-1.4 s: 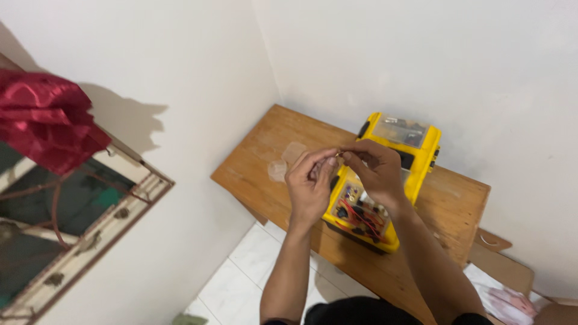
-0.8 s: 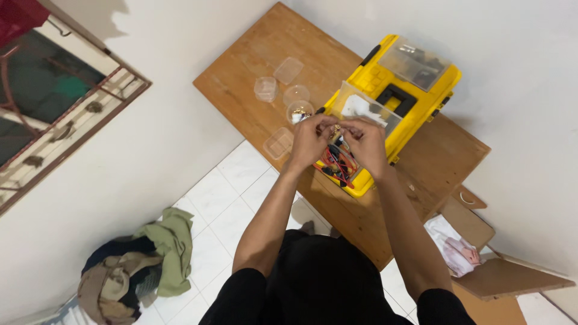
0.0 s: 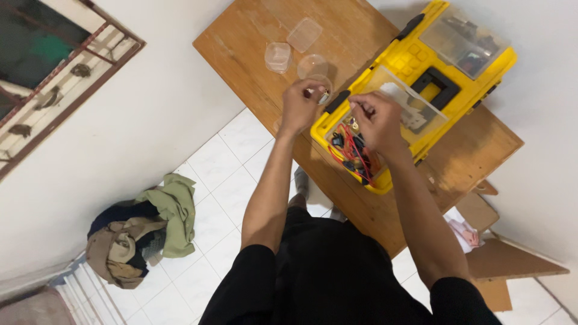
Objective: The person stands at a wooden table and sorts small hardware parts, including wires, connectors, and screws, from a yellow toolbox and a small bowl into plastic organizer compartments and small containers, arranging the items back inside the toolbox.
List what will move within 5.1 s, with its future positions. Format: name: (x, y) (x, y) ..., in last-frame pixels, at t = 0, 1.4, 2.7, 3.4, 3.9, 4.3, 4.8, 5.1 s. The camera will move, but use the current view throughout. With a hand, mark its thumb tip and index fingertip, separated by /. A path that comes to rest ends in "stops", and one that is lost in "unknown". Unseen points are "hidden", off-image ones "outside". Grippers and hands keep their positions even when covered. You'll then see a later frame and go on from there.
white plastic connector half: hidden hidden (320, 79) (346, 162) (370, 193) (372, 185) (357, 166) (355, 157)
white plastic connector half: hidden hidden (328, 74) (354, 160) (377, 192) (381, 183) (406, 163) (424, 154)
left hand: (321, 89)/(321, 85) (302, 93)/(304, 91) (318, 84)/(321, 71) (345, 173)/(346, 157) (364, 197)/(369, 187) (367, 189)/(368, 182) (352, 175)/(352, 167) (356, 163)/(351, 158)
right hand: (352, 104)/(352, 99) (322, 79)/(323, 75) (335, 78)/(333, 70) (358, 160)/(358, 150) (374, 197)/(374, 187) (378, 190)/(377, 179) (405, 168)/(412, 164) (421, 163)/(432, 146)

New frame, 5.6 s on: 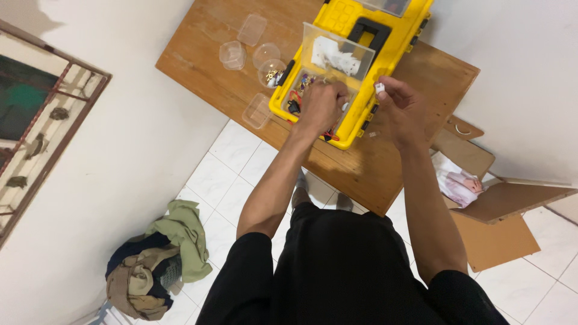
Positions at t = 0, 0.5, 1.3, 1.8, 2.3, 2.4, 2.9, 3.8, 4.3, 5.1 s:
white plastic connector half: (379, 88) (360, 90) (319, 92) hidden hidden hidden hidden hidden hidden hidden
bundle of red and black wires: (296, 103) (296, 103) (296, 103) (296, 103) (312, 128) (312, 127) (314, 126) (309, 114) (308, 110) (312, 111)
left hand: (343, 98)/(343, 96) (329, 93)/(331, 82) (320, 95)/(318, 85) (306, 86)/(307, 77) (311, 95)/(316, 85) (313, 96)/(318, 86) (314, 99)/(316, 92) (287, 88)/(290, 81) (305, 109)/(306, 89) (301, 112)/(300, 96)
right hand: (380, 94)/(381, 80) (359, 98)/(365, 84) (324, 99)/(321, 83) (326, 102)/(321, 95) (320, 119)/(316, 111) (321, 116)/(318, 112) (323, 117)/(324, 109) (311, 144)/(304, 136) (321, 121)/(312, 116) (331, 118)/(324, 97)

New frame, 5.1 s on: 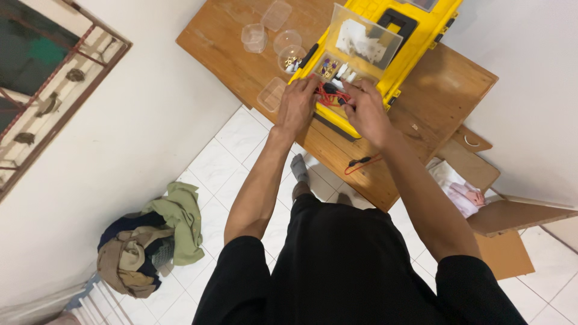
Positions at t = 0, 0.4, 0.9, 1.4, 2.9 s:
left hand: (318, 98)/(318, 81) (317, 97)/(319, 90) (311, 101)/(322, 80) (321, 100)/(331, 85) (326, 93)/(332, 79)
right hand: (347, 106)/(343, 84) (345, 108)/(340, 96) (348, 108)/(341, 97) (350, 105)/(341, 95) (344, 98)/(349, 86)

